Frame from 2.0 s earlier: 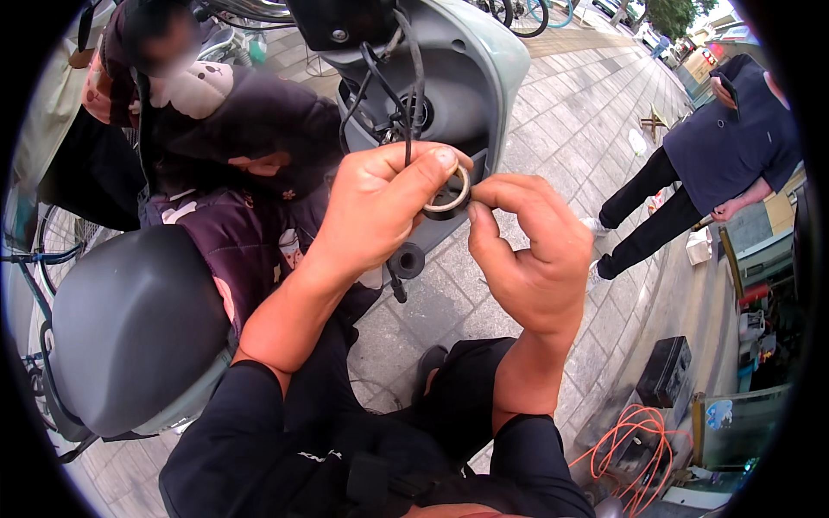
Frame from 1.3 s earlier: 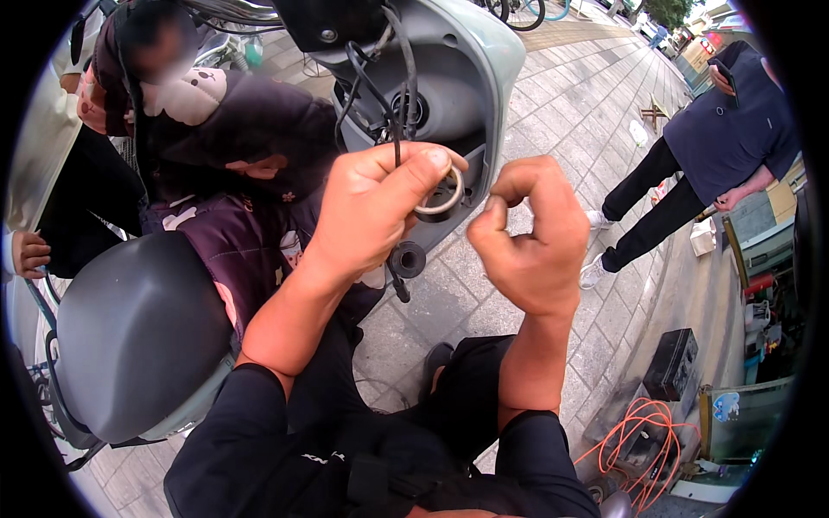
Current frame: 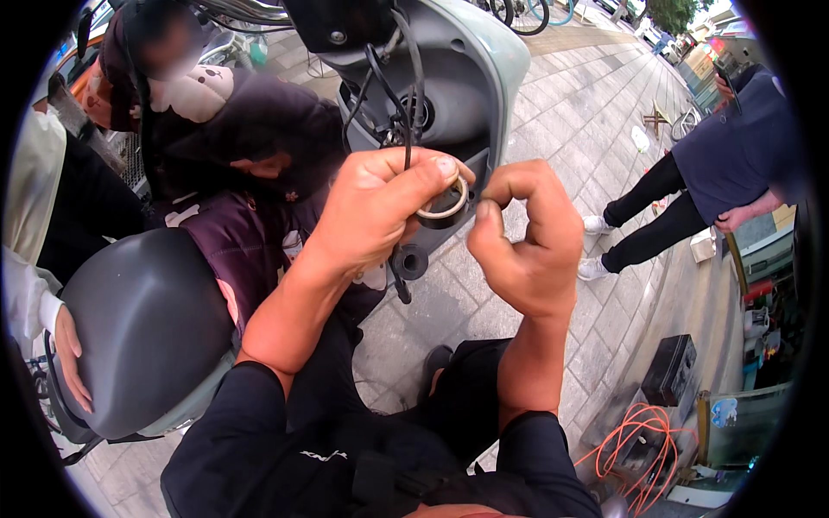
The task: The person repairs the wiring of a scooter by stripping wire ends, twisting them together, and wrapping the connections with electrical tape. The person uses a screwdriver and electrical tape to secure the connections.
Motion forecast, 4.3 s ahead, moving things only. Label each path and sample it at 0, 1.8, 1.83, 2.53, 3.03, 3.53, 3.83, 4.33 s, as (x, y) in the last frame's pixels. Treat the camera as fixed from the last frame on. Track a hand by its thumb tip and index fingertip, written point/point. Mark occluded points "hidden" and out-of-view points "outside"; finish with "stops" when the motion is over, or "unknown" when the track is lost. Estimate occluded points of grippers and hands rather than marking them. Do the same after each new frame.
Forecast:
black electrical tape roll: (442, 201) (446, 286) (440, 292) (451, 372) (446, 336) (446, 315) (434, 326) (417, 324)
black throttle grip: (411, 262) hidden hidden (429, 429) (434, 410) (430, 408) (428, 406) (429, 401)
black throttle cable with colored wires: (408, 145) (437, 212) (434, 220) (471, 256) (472, 225) (452, 218) (451, 237) (427, 255)
left hand: (444, 162)/(461, 184) (449, 267)/(461, 252) (442, 276)/(455, 258) (439, 339)/(486, 327) (427, 305)/(476, 302) (433, 285)/(478, 289) (425, 298)/(470, 304) (403, 288)/(443, 288)
right hand: (488, 215)/(497, 193) (458, 54)/(452, 81) (458, 56)/(451, 83) (447, 62)/(469, 91) (454, 52)/(487, 71) (445, 43)/(471, 61) (445, 39)/(470, 61) unknown

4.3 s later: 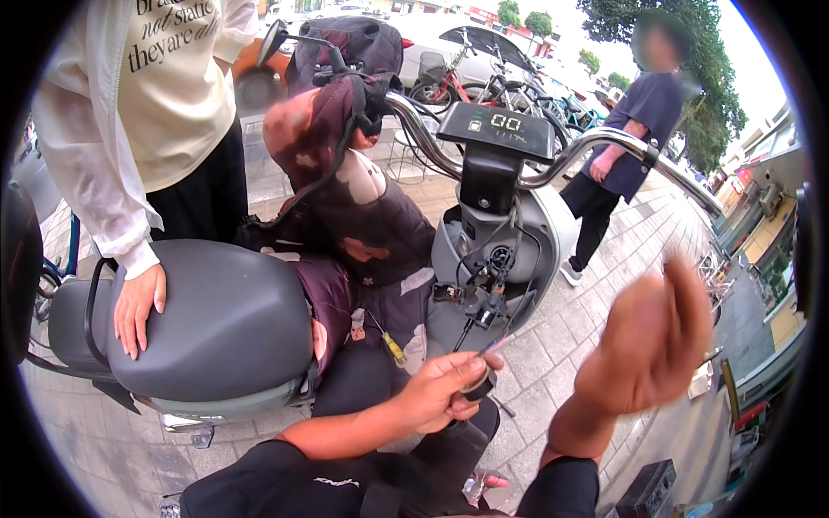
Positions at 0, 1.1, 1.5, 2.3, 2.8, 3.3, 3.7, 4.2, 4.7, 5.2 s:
black electrical tape roll: (478, 385) (471, 373) (430, 367) (425, 370) (427, 377) (433, 379) (443, 392) (431, 373) (421, 374) (428, 374)
black throttle grip: (471, 438) (405, 429) (383, 425) (382, 417) (382, 412) hidden hidden hidden hidden hidden
black throttle cable with colored wires: (495, 344) (447, 353) (425, 354) (425, 350) (427, 355) (432, 355) (436, 359) (435, 355) (430, 353) (445, 348)
left hand: (477, 361)/(498, 366) (419, 374)/(434, 376) (403, 369)/(404, 350) (403, 370)/(408, 359) (398, 357)/(412, 361) (417, 372)/(415, 368) (420, 376)/(420, 369) (416, 377)/(414, 383) (409, 374)/(408, 378) (426, 389)/(418, 387)
right hand: (605, 286)/(626, 236) (457, 390)/(479, 354) (425, 380)/(424, 352) (427, 389)/(418, 359) (429, 396)/(419, 364) (431, 398)/(426, 366) (443, 410)/(433, 379) (467, 389)/(458, 366) (418, 387)/(411, 373) (446, 383)/(436, 369)

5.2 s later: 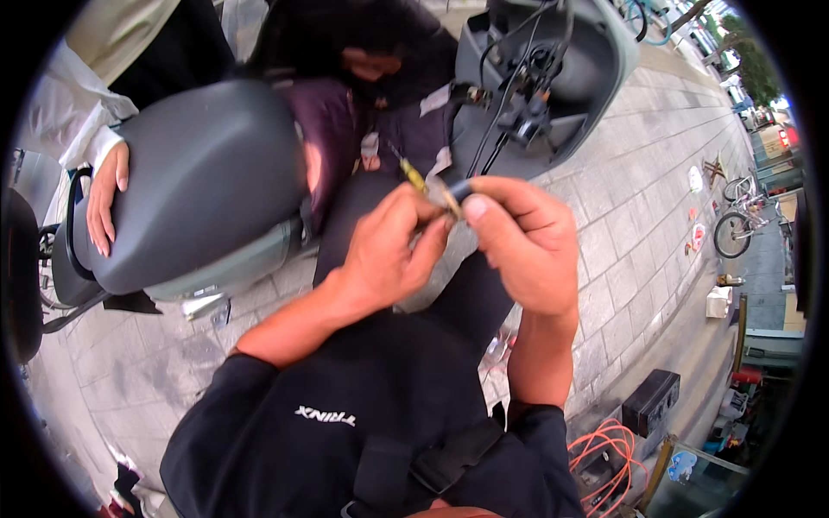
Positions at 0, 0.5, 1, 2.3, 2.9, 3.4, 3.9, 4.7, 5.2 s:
black electrical tape roll: (448, 197) (444, 201) (484, 213) (452, 172) (461, 185) (447, 167) (455, 189) (441, 150) (464, 171)
black throttle cable with colored wires: (473, 166) (455, 171) (461, 183) (485, 138) (470, 162) (489, 125) (464, 149) (493, 103) (473, 147)
left hand: (446, 222)/(436, 219) (428, 174)/(416, 207) (443, 211)/(435, 211) (457, 206)/(445, 208) (443, 180)/(448, 212) (463, 205)/(455, 204) (433, 156)/(434, 202) (461, 191)/(454, 192) (444, 158)/(449, 206)
right hand: (473, 211)/(460, 192) (446, 220)/(446, 182) (490, 233)/(487, 222) (479, 192)/(455, 178) (465, 215)/(467, 193) (472, 172)/(459, 162) (472, 210)/(465, 163) (447, 134)/(450, 157) (467, 203)/(460, 180)

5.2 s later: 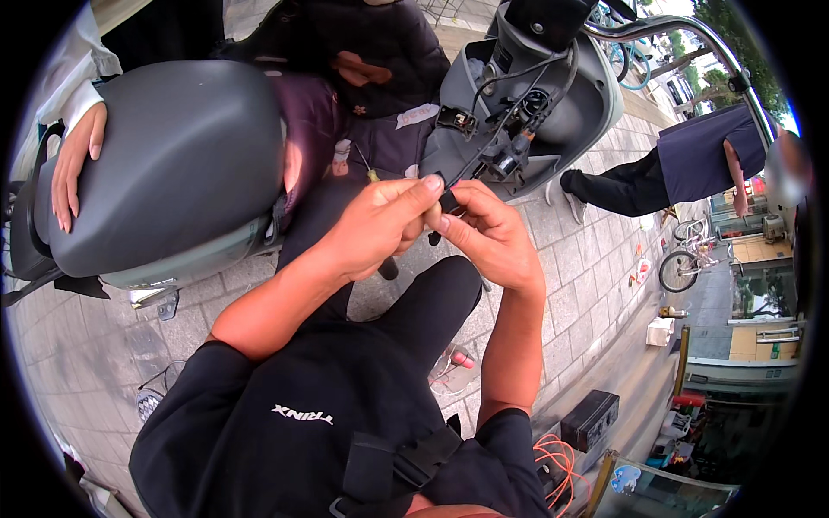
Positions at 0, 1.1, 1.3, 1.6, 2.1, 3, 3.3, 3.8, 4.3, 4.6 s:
black electrical tape roll: (444, 194) (455, 195) (486, 202) (434, 164) (458, 189) (452, 172) (445, 172) (502, 204) (509, 222) (512, 208)
black throttle cable with colored wires: (460, 174) (465, 176) (468, 182) (500, 122) (467, 170) (470, 169) (465, 167) (474, 183) (501, 181) (507, 173)
left hand: (430, 180)/(427, 226) (438, 181)/(441, 222) (448, 192)/(445, 208) (461, 201)/(441, 221) (444, 182)/(450, 224) (449, 191)/(453, 224) (443, 186)/(450, 217) (455, 200)/(454, 206) (483, 200)/(490, 197) (489, 196)/(488, 192)
right hand: (443, 225)/(438, 201) (452, 218)/(454, 195) (486, 215)/(491, 207) (433, 155)/(444, 177) (462, 217)/(460, 197) (483, 169)/(474, 134) (460, 189)/(441, 151) (476, 209)/(481, 191) (484, 229)/(505, 199) (502, 210)/(512, 205)

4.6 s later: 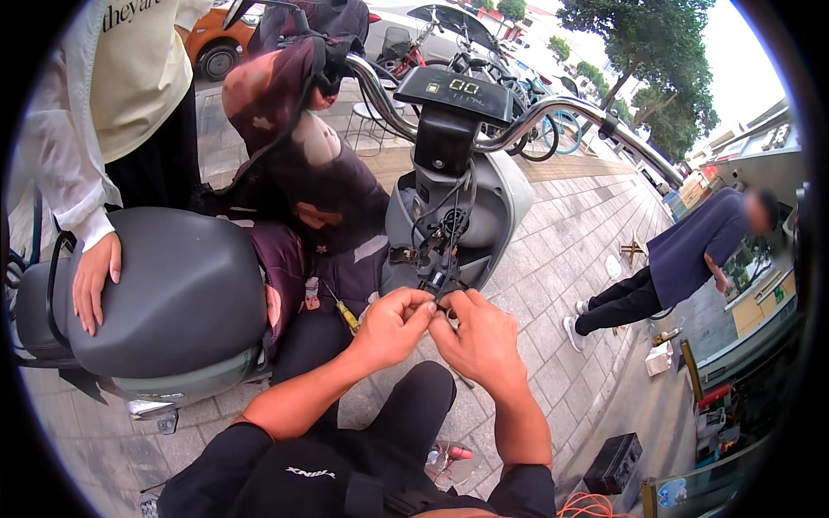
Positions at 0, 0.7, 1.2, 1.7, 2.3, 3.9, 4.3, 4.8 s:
black electrical tape roll: (449, 315) (420, 378) hidden hidden hidden hidden hidden hidden
black throttle grip: hidden hidden (414, 373) (419, 358) (405, 381) (408, 389) (452, 388) (440, 399)
black throttle cable with colored wires: (442, 287) (449, 286) (424, 281) (426, 278) (443, 287) (435, 315) (491, 311) (456, 326)
left hand: (432, 309)/(432, 306) (445, 306)/(451, 311) (407, 293)/(415, 294) (416, 291)/(414, 313) (427, 296)/(442, 322) (400, 281)/(434, 281) (463, 383)/(481, 353) (429, 385)/(470, 374)
right hand: (441, 318)/(450, 312) (397, 382)/(402, 378) (465, 425)/(449, 433) (474, 447)/(487, 449) (380, 386)/(387, 367) (420, 414)/(393, 387) (476, 393)/(437, 372) (464, 402)/(435, 337)

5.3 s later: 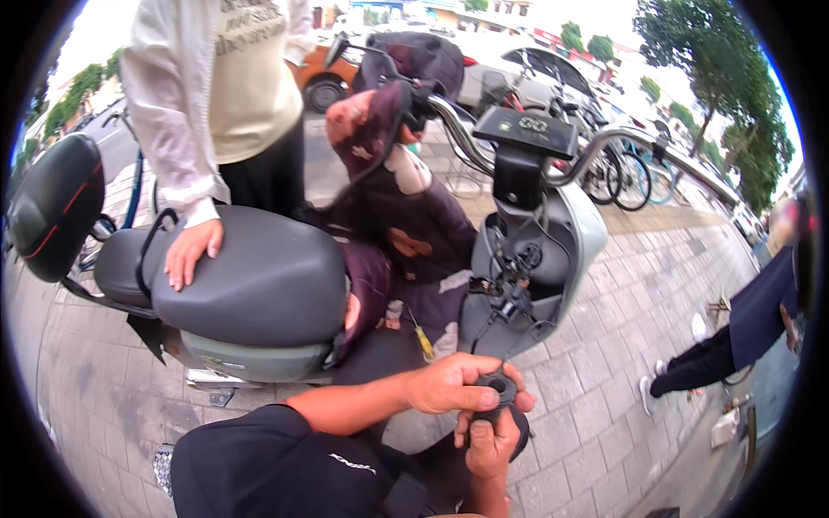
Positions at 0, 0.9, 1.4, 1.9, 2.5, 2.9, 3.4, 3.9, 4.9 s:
black throttle grip: (491, 401) (503, 352) (488, 294) (470, 284) (454, 260) (466, 311) (484, 339) (499, 369) (518, 399)
black throttle cable with colored wires: (525, 343) (517, 285) (479, 237) (468, 225) (434, 208) (462, 234) (482, 264) (502, 308) (560, 354)
left hand: (496, 396)/(520, 388) (498, 338)/(530, 327) (474, 261)/(516, 264) (447, 249)/(500, 257) (444, 233)/(469, 229) (432, 270)/(491, 272) (489, 313)/(515, 309) (498, 358)/(527, 346) (475, 265)/(481, 225)
right hand: (480, 423)/(470, 407) (474, 377)/(495, 355) (494, 343)/(506, 313) (565, 236)/(573, 216) (474, 253)/(478, 240) (476, 339)/(452, 333) (466, 362)/(476, 348) (472, 386)/(481, 374) (496, 397)/(508, 389)

